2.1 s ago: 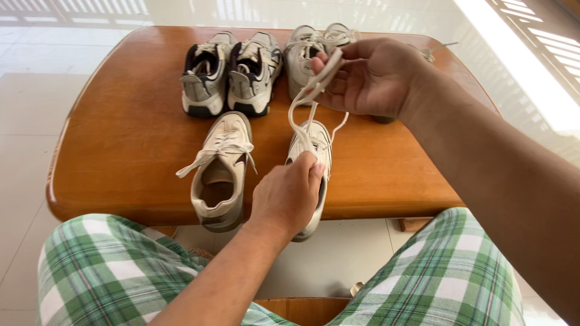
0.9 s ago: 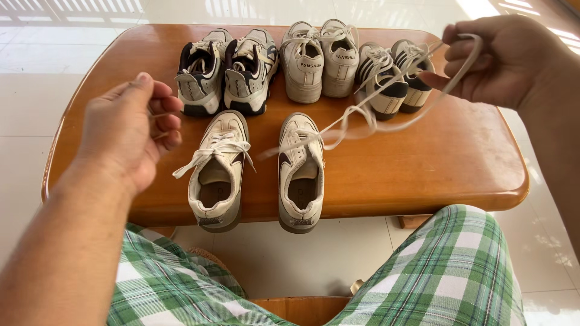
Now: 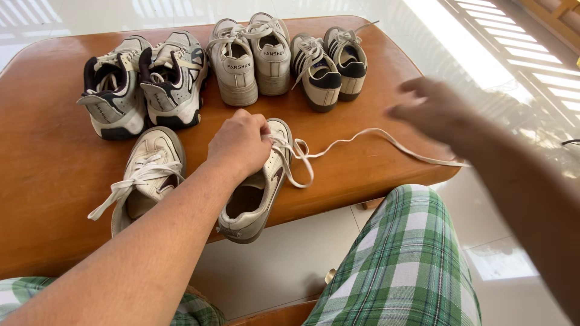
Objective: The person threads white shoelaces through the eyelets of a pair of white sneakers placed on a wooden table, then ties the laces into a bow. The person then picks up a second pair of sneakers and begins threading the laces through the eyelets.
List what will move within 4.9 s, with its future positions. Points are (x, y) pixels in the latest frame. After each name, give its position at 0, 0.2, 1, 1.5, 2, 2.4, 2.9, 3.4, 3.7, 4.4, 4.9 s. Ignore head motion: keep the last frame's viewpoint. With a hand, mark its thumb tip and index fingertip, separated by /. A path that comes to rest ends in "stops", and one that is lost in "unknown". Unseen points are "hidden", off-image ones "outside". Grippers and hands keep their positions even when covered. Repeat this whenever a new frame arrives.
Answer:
white shoelace: (313, 154) (305, 160) (299, 135) (291, 121) (240, 137) (289, 146) (261, 136) (265, 134) (269, 135) (270, 133) (326, 129)
left hand: (271, 142)/(266, 134) (274, 134)/(268, 133) (266, 174)/(256, 147) (265, 121)/(237, 96) (148, 78)/(170, 84) (284, 153)/(293, 134) (246, 136)/(245, 136) (252, 135)/(250, 140) (255, 135)/(256, 138) (265, 141)/(258, 139) (260, 150)/(249, 139)
right hand: (393, 116)/(406, 95) (301, 146)/(310, 113) outside/(494, 5) (453, 43)/(446, 63) (358, 105)/(348, 127) (291, 142)/(291, 163) (270, 174)/(286, 148) (274, 140)/(271, 143) (281, 140)/(272, 141) (277, 127)/(277, 133) (548, 93)/(521, 86)

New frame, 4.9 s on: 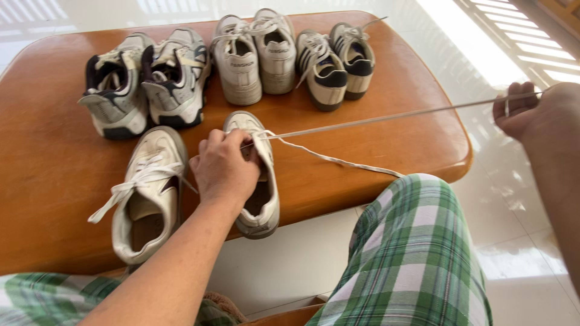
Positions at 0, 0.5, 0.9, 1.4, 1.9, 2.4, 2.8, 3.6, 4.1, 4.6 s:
white sneaker with dark swoosh: (255, 175) (265, 182) (263, 183) (264, 180) (264, 181) (265, 181) (265, 180) (259, 188) stops
white shoelace: (326, 129) (342, 152) (329, 131) (324, 145) (316, 133) (297, 170) (295, 157) (278, 119) (253, 159) (307, 157)
left hand: (258, 152)/(247, 141) (273, 160)/(266, 145) (277, 175)/(263, 141) (270, 167)/(256, 140) (267, 167)/(259, 146) (267, 168)/(257, 145) (267, 168)/(257, 145) (182, 144)/(201, 148) (181, 146)/(190, 146) (241, 88)/(249, 103)
right hand: (555, 92)/(527, 86) (276, 144)/(274, 141) (283, 152)/(289, 149) (357, 141)/(363, 140) (283, 159)/(288, 152) (283, 143)/(293, 140) (293, 126)/(291, 117) (352, 55)/(339, 55) (315, 119)/(322, 99) (291, 89)/(288, 95)

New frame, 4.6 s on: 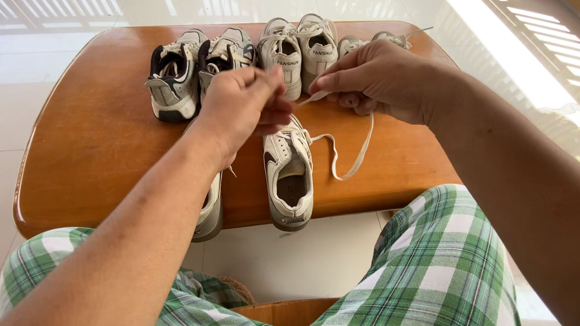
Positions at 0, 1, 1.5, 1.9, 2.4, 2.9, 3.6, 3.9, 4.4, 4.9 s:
white shoelace: (333, 149) (279, 138) (283, 137) (240, 122) (260, 134) (255, 134) (277, 134) (241, 137) (241, 139) (246, 139)
left hand: (280, 81)/(284, 96) (264, 144)/(275, 143) (271, 131)/(269, 137) (84, 73)/(96, 75) (205, 110)/(216, 102) (201, 110)/(191, 121) (285, 149)/(270, 135) (291, 158)/(279, 148) (291, 156)/(280, 155) (288, 154)/(280, 149)
right hand: (324, 85)/(321, 90) (286, 143)/(288, 144) (282, 143)/(290, 130) (288, 143)/(304, 125) (291, 151)/(310, 138) (292, 161)/(307, 159) (290, 138)/(293, 135) (287, 136)/(288, 133) (286, 126)/(296, 140) (302, 135)/(307, 134)

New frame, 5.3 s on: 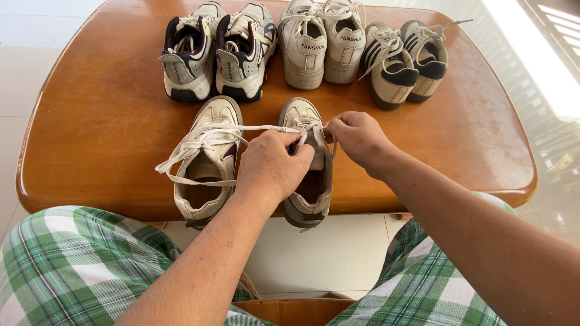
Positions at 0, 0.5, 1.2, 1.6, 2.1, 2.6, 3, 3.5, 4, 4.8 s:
white shoelace: (265, 129) (299, 126) (293, 126) (293, 126) (298, 130) (299, 130) (301, 131) (311, 130) (313, 131) (355, 127)
left hand: (307, 146)/(301, 141) (288, 127)/(296, 120) (286, 124)/(280, 125) (288, 130)/(284, 126) (290, 126)/(281, 130) (287, 126)/(280, 129) (292, 112)/(286, 103) (308, 140)/(302, 144) (309, 140)/(297, 137) (315, 157)/(289, 105)
right hand: (329, 125)/(327, 136) (313, 127)/(312, 121) (305, 135)/(305, 130) (305, 133)/(306, 127) (303, 135)/(307, 137) (309, 131)/(320, 111) (310, 162)/(323, 143) (331, 140)/(319, 144) (329, 139)/(318, 143) (453, 116)/(444, 116)

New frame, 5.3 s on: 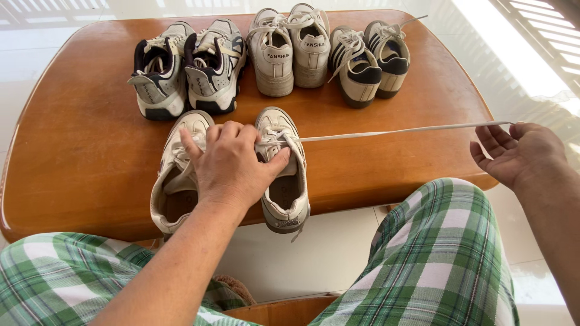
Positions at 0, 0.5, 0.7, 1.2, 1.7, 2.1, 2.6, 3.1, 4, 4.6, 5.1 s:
white shoelace: (353, 135) (323, 163) (288, 143) (349, 139) (312, 156) (291, 146) (290, 145) (303, 164) (288, 144) (293, 149) (294, 154)
left hand: (283, 160)/(254, 144) (284, 168)/(254, 159) (275, 166)/(255, 155) (264, 165)/(253, 157) (284, 157)/(271, 136) (282, 142)/(279, 142) (284, 148)/(283, 144) (279, 145)/(274, 141) (279, 146)/(272, 145) (273, 150)/(278, 146) (277, 152)/(273, 141)
right hand: (523, 132)/(507, 130) (379, 119)/(376, 116) (293, 146)/(293, 141) (399, 133)/(400, 138) (313, 141)/(313, 139) (296, 144)/(298, 141) (296, 145)/(299, 143) (294, 147)/(298, 146) (294, 142)/(304, 141) (300, 147)/(304, 144) (302, 158)/(305, 158)

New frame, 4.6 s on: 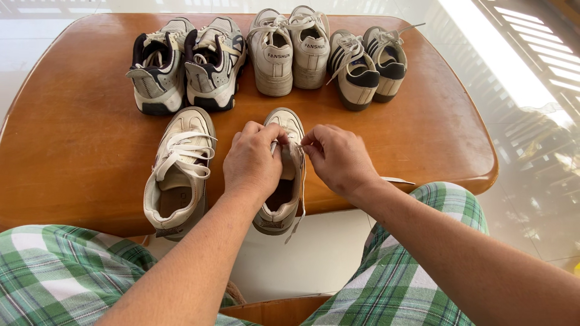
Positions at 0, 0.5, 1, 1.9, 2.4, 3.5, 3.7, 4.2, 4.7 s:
white shoelace: (298, 149) (299, 154) (304, 166) (298, 155) (317, 175) (319, 149) (314, 166) (312, 173) (321, 188)
left hand: (278, 149)/(283, 145) (283, 152)/(279, 140) (286, 149)/(281, 146) (279, 154)/(287, 151) (281, 158)/(281, 146) (204, 196)/(216, 202) (179, 185)/(194, 181) (281, 115)/(284, 119) (273, 148)/(271, 147)
right hand: (306, 147)/(309, 144) (307, 158)/(309, 159) (300, 151)/(300, 146) (307, 161)/(304, 152) (319, 159)/(320, 165) (390, 99)/(381, 87) (375, 133)/(371, 122) (289, 128)/(285, 130) (289, 150)/(291, 148)

